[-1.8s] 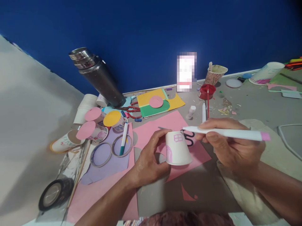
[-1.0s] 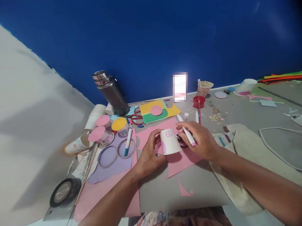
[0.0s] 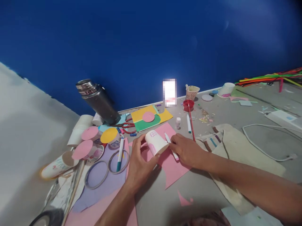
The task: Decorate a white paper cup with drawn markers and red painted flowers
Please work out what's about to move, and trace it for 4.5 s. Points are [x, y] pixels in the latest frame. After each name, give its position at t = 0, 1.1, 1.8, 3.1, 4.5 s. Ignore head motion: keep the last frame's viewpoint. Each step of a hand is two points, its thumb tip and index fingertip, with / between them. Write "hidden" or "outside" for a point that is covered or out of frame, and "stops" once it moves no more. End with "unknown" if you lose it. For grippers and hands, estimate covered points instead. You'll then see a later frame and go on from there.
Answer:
white marker with pink end: [171, 146] [159, 160] stops
white marker with teal end: [189, 124] [188, 124] [192, 121] [181, 139] [170, 136]
left hand: [159, 151]/[148, 135] [157, 151]/[147, 135] [157, 150]/[145, 134] [158, 154]/[155, 134] [154, 150]/[150, 130]
right hand: [176, 152]/[168, 149] [193, 128]/[190, 131] [189, 126]/[187, 121] [174, 143]/[174, 142] [164, 141]/[163, 143]

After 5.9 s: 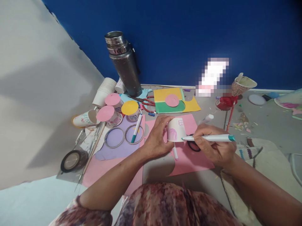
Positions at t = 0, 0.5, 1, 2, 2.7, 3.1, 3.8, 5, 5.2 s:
white marker with teal end: [209, 138] [208, 142] [209, 141] [216, 133] [214, 130] [214, 130] [193, 126] [206, 138] [209, 137]
left hand: [173, 140]/[176, 119] [171, 140]/[177, 121] [172, 140]/[176, 120] [175, 142]/[172, 119] [183, 140]/[170, 120] [184, 141]/[170, 121] [184, 147]/[173, 116] [175, 141]/[173, 118] [176, 142]/[173, 119]
right hand: [195, 137]/[194, 142] [194, 140]/[194, 144] [196, 139]/[194, 143] [204, 132]/[201, 136] [203, 131]/[197, 133] [206, 128]/[200, 132] [179, 143]/[180, 118] [194, 136]/[194, 141] [195, 136]/[197, 141]

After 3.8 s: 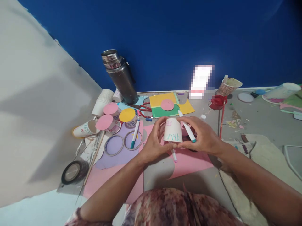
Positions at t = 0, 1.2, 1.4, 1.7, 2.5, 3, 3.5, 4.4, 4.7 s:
white marker with teal end: [187, 127] [198, 137] [201, 136] [204, 134] [208, 127] [207, 124] [209, 124] [210, 119] [195, 122]
left hand: [180, 147]/[168, 119] [172, 143]/[168, 121] [173, 143]/[168, 122] [173, 144]/[167, 122] [176, 143]/[166, 122] [177, 144]/[165, 122] [178, 148]/[166, 123] [178, 146]/[166, 124] [180, 149]/[168, 122]
right hand: [175, 145]/[175, 121] [187, 136]/[188, 140] [189, 135]/[190, 140] [192, 133]/[193, 139] [197, 125]/[198, 132] [196, 123]/[198, 131] [200, 119]/[199, 128] [205, 116]/[197, 122] [182, 141]/[182, 115]

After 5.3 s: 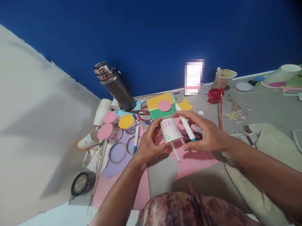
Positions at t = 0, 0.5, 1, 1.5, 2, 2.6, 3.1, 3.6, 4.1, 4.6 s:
white marker with teal end: [185, 123] [193, 133] [191, 134] [194, 128] [199, 125] [187, 121] [184, 119] [200, 124] [195, 131] [194, 127]
left hand: [172, 144]/[164, 119] [170, 144]/[164, 122] [172, 146]/[165, 123] [175, 147]/[164, 124] [174, 146]/[164, 124] [175, 143]/[162, 119] [177, 148]/[165, 121] stops
right hand: [179, 148]/[174, 114] [183, 136]/[179, 137] [182, 137]/[180, 140] [185, 130]/[185, 137] [188, 125]/[188, 132] [177, 135]/[176, 117] [175, 142]/[174, 118] [189, 129]/[182, 124] [185, 133]/[182, 137] [187, 128]/[183, 134]

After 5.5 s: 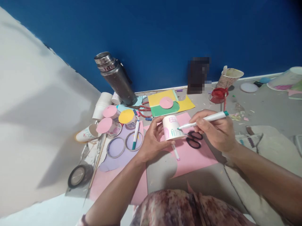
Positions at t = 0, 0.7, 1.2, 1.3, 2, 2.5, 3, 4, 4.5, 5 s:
white paper cup with drawings: [172, 127] [174, 127] [169, 127] [165, 127] [165, 129] [163, 128] stops
white marker with teal end: [203, 121] [212, 106] [207, 110] [205, 109] [201, 120] [201, 123] [199, 130] [201, 125] [197, 129] [196, 118]
left hand: [177, 144]/[166, 119] [177, 144]/[167, 119] [171, 140]/[164, 118] [163, 134]/[166, 120] [151, 122]/[174, 130] [153, 124]/[173, 126] [162, 132]/[167, 123] [164, 131]/[169, 124] [164, 132]/[168, 127] [162, 132]/[171, 125]
right hand: [196, 119]/[190, 125] [208, 103]/[200, 105] [202, 108]/[194, 111] [200, 107]/[193, 108] [190, 120]/[186, 121] [193, 122]/[189, 124] [188, 132]/[185, 131] [191, 126]/[187, 126] [187, 130]/[183, 130] [187, 120]/[184, 114]

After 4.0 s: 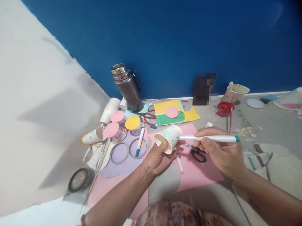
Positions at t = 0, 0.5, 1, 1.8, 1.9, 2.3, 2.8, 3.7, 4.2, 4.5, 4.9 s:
white paper cup with drawings: [168, 138] [168, 138] [168, 138] [175, 144] [174, 147] [162, 135] [160, 136] [162, 135] [162, 136] [161, 136] [159, 135]
white marker with teal end: [209, 138] [205, 141] [204, 130] [186, 137] [184, 139] [191, 125] [183, 135] stops
left hand: [171, 141]/[175, 134] [171, 141]/[174, 136] [169, 141]/[177, 135] [177, 156]/[175, 128] [175, 160]/[174, 130] [164, 144]/[154, 128] [162, 147]/[153, 125] [165, 145]/[154, 126] [166, 148]/[155, 127] [166, 148]/[155, 128] [164, 142]/[153, 127]
right hand: [199, 138]/[195, 138] [194, 142]/[191, 142] [195, 132]/[191, 125] [179, 159]/[175, 129] [181, 167]/[174, 131] [191, 130]/[188, 127] [186, 137]/[184, 135] [186, 135]/[184, 138] [188, 136]/[185, 139] [186, 139]/[184, 143] [186, 139]/[187, 145]

